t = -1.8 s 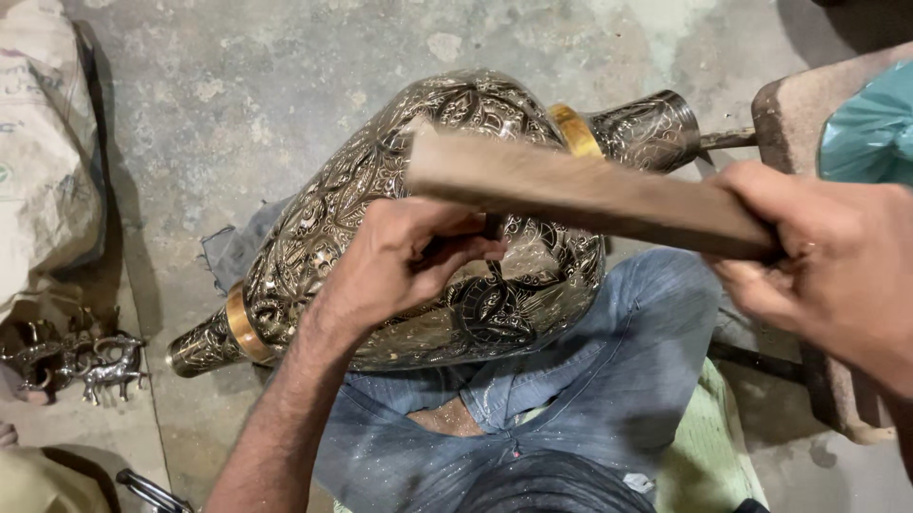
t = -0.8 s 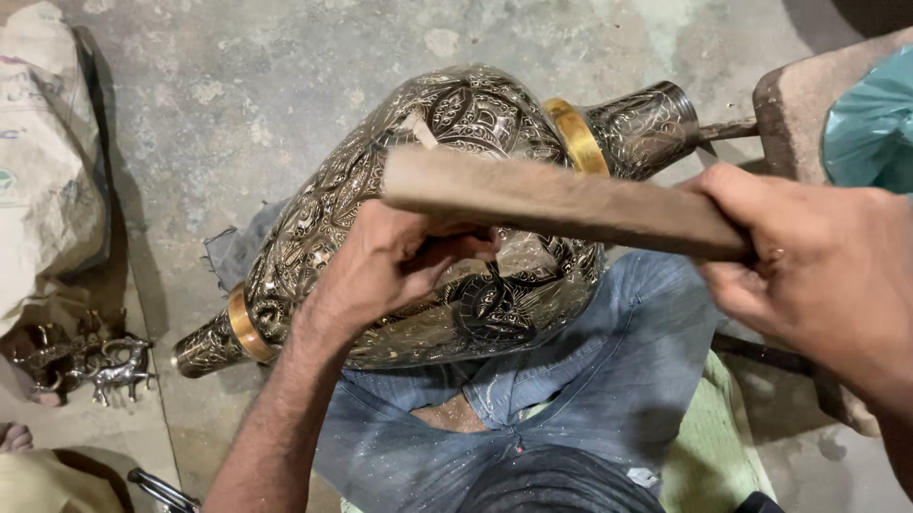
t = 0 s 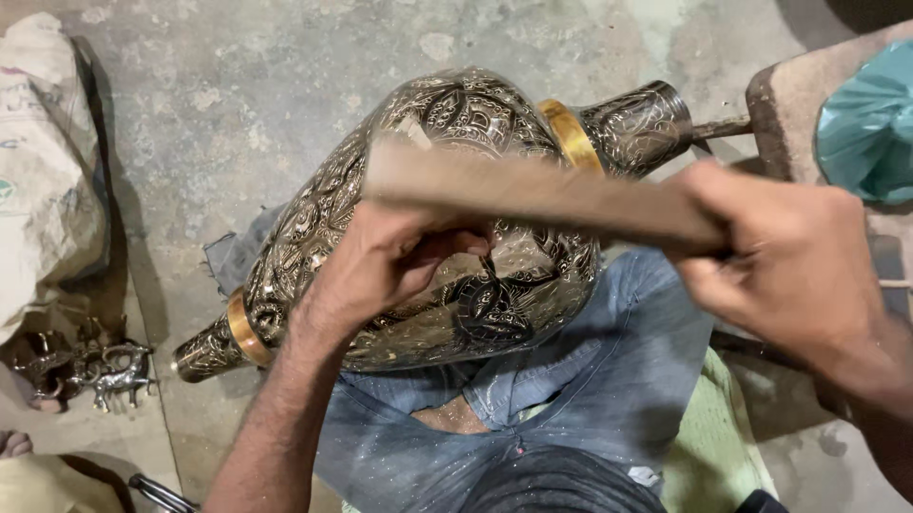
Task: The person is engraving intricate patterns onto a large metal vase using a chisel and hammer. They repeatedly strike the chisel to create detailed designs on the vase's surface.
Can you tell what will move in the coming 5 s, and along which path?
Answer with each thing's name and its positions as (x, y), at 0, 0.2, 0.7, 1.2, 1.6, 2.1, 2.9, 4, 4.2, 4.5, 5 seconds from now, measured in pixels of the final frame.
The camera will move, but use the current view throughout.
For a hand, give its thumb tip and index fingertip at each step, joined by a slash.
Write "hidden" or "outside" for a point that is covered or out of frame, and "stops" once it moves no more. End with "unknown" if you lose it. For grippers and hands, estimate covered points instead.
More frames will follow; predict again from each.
wooden mallet stick: (553, 197) (570, 183) (560, 178) (591, 182) (650, 243) (761, 213) (690, 208) (723, 244) (808, 244) (608, 271) (739, 233)
small steel chisel: (484, 244) (481, 233) (486, 234) (491, 230) (537, 271) (552, 290) (552, 293) (550, 300) (550, 296) (543, 306) (545, 302)
left hand: (462, 240)/(480, 214) (465, 233)/(484, 209) (477, 238)/(494, 213) (483, 228)/(488, 206) (528, 277)/(547, 245) (536, 298)/(563, 274) (537, 298)/(555, 277) (539, 308)/(558, 281) (539, 305)/(554, 281) (540, 307)/(555, 289) (530, 303)/(554, 286)
right hand: (688, 250)/(679, 209) (694, 232)/(692, 195) (685, 233)/(682, 205) (715, 264)/(718, 223) (729, 308)/(736, 276) (764, 323)/(765, 281) (754, 319)/(755, 290) (736, 326)/(741, 293) (749, 336)/(740, 300) (722, 330)/(724, 300) (731, 322)/(743, 292)

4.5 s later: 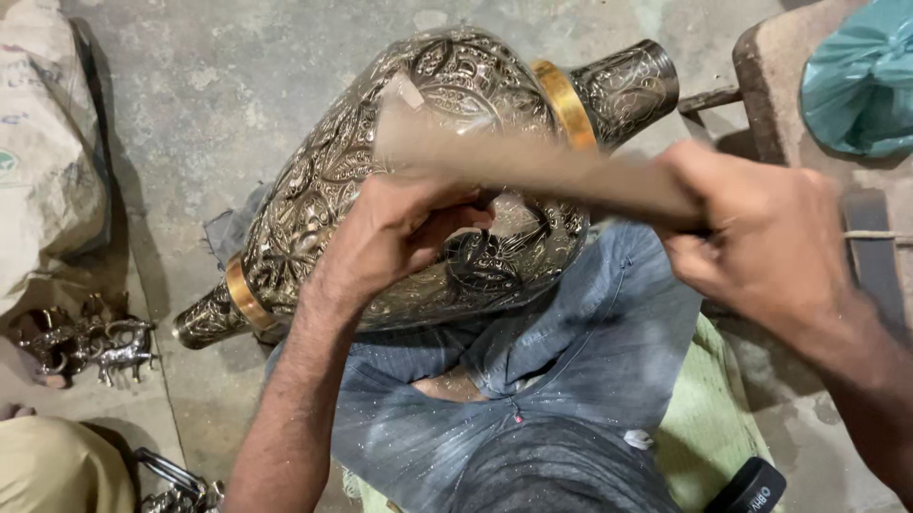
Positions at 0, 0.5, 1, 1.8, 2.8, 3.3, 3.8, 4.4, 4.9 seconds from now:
wooden mallet stick: (549, 168) (678, 108) (658, 182) (666, 247) (627, 298) (639, 250) (633, 296) (597, 283) (601, 309)
small steel chisel: (482, 208) (482, 202) (447, 258) (570, 319) (573, 319) (575, 319) (573, 314) (571, 308) hidden
left hand: (479, 211)/(492, 187) (468, 206)/(489, 181) (471, 261)/(454, 248) (588, 317)/(575, 302) (585, 321)/(581, 316) (588, 325)/(585, 317) (587, 319)/(581, 313) (584, 317)/(581, 308) (582, 325)/(577, 312)
right hand: (668, 219)/(666, 183) (677, 210)/(686, 173) (720, 250)/(722, 200) (774, 270)/(767, 254) (747, 311)/(724, 283) (762, 307)/(731, 280) (759, 295)/(727, 274) (715, 297)/(706, 301) (725, 313)/(697, 301)

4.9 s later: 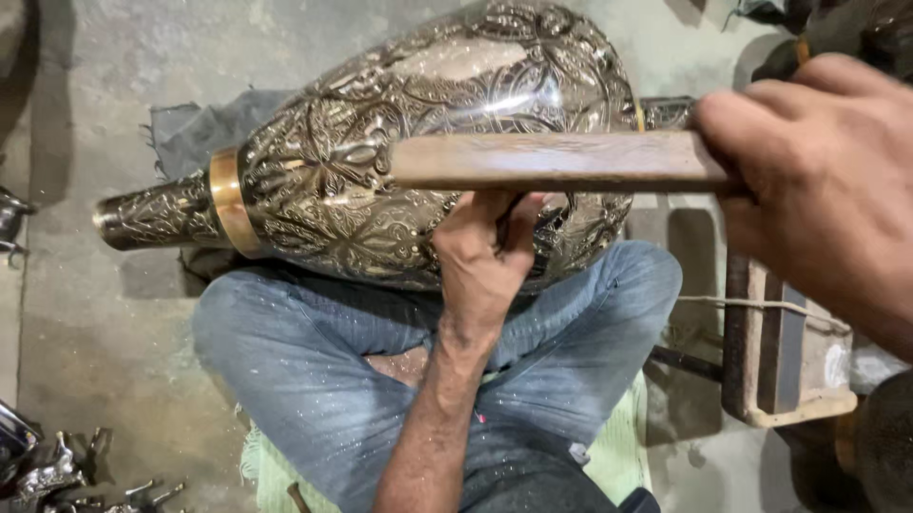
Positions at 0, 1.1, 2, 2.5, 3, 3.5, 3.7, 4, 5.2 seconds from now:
wooden mallet stick: (571, 161) (516, 69) (583, 150) (629, 127) (574, 130) (531, 190) (566, 174) (520, 118) (577, 85)
small steel chisel: hidden (511, 177) (507, 189) (504, 195) (505, 201) (505, 199) (505, 198) stops
left hand: (534, 189)/(532, 170) (528, 185)/(521, 170) (504, 189)/(502, 176) (526, 202)/(508, 166) (518, 205)/(509, 193) (521, 208)/(515, 203) (524, 210)/(513, 200) (523, 205)/(515, 202) (518, 193)/(507, 171)
right hand: (736, 177)/(714, 142) (706, 165)/(716, 116) (732, 164)/(739, 145) (751, 180)/(754, 148) (725, 184)/(713, 151) (692, 190)/(670, 152) (717, 189)/(686, 139) (702, 180)/(678, 139) (697, 180)/(675, 144)

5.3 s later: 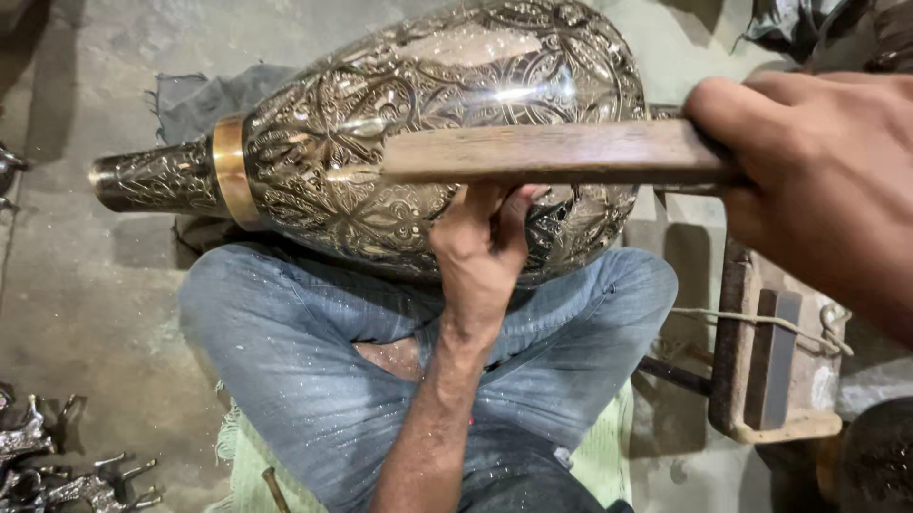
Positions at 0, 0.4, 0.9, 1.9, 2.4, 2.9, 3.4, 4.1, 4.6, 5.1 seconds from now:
wooden mallet stick: (568, 154) (622, 54) (560, 63) (580, 68) (564, 71) (534, 96) (600, 101) (588, 123) (531, 179) (526, 183)
small steel chisel: (512, 171) (511, 167) (509, 167) (506, 170) (502, 174) (500, 178) (433, 184) (498, 184) hidden hidden
left hand: (535, 173)/(524, 159) (528, 171)/(517, 146) (525, 174)/(520, 152) (524, 172)/(516, 148) (520, 179)/(508, 156) (521, 181)/(510, 175) (475, 185)/(455, 168) (519, 193)/(494, 164) (510, 203)/(500, 208) (501, 205)/(505, 210)
right hand: (729, 171)/(707, 128) (711, 157)/(699, 116) (716, 166)/(716, 137) (719, 172)/(716, 138) (723, 176)/(721, 146) (710, 180)/(699, 133) (726, 164)/(728, 124) (723, 143)/(723, 111) (665, 158)/(664, 133) (701, 173)/(682, 142)

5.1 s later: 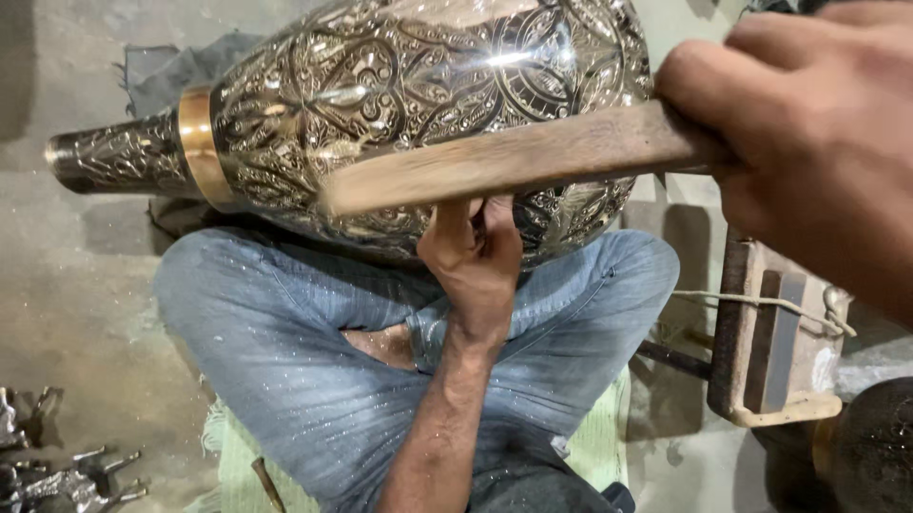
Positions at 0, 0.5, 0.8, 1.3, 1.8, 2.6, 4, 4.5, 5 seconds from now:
wooden mallet stick: (525, 160) (446, 157) (416, 116) (446, 115) (421, 119) (460, 141) (444, 180) (437, 185) (493, 174)
left hand: (499, 185)/(502, 191) (492, 187)/(492, 217) (497, 180)/(485, 172) (503, 177)/(491, 181) (503, 165)/(493, 169) (498, 182)/(486, 187) (483, 188)/(479, 176) (485, 180)/(471, 177) (484, 181)/(476, 188)
right hand: (718, 145)/(698, 111) (679, 141)/(661, 103) (686, 149)/(668, 100) (707, 141)/(700, 124) (660, 147)/(664, 111) (660, 132)/(650, 98) (687, 148)/(675, 106) (657, 121)/(678, 100) (671, 133)/(683, 106)

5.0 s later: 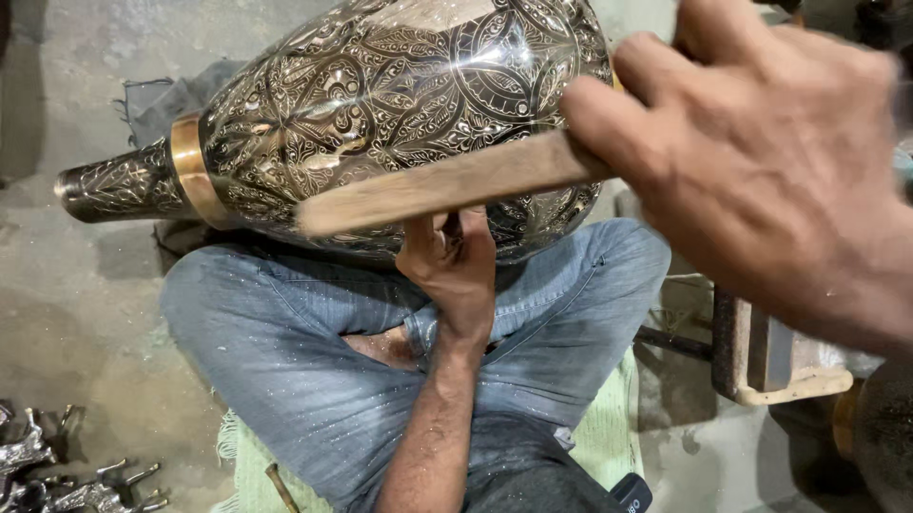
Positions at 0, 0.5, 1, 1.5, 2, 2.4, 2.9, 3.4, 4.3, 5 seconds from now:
wooden mallet stick: (459, 181) (773, 56) (663, 117) (619, 75) (577, 89) (571, 65) (567, 107) (548, 99) (508, 99) (524, 86)
small steel chisel: hidden (468, 106) (505, 112) (503, 118) (497, 136) (498, 125) hidden hidden hidden hidden
left hand: (461, 188)/(455, 194) (482, 118)/(476, 81) (516, 128)/(514, 73) (508, 130)/(513, 100) (504, 142)/(505, 133) (506, 130)/(510, 119) (497, 143)/(498, 128) (500, 126)/(504, 128) (495, 130)/(502, 120) (490, 121)/(487, 83)
right hand: (617, 131)/(623, 106) (729, 181)/(755, 164) (751, 169)/(757, 137) (779, 92)/(752, 31) (752, 117)/(721, 66) (746, 88)/(737, 38) (742, 119)/(719, 61) (723, 90)/(690, 59) (700, 98)/(679, 45) (703, 92)/(683, 47)

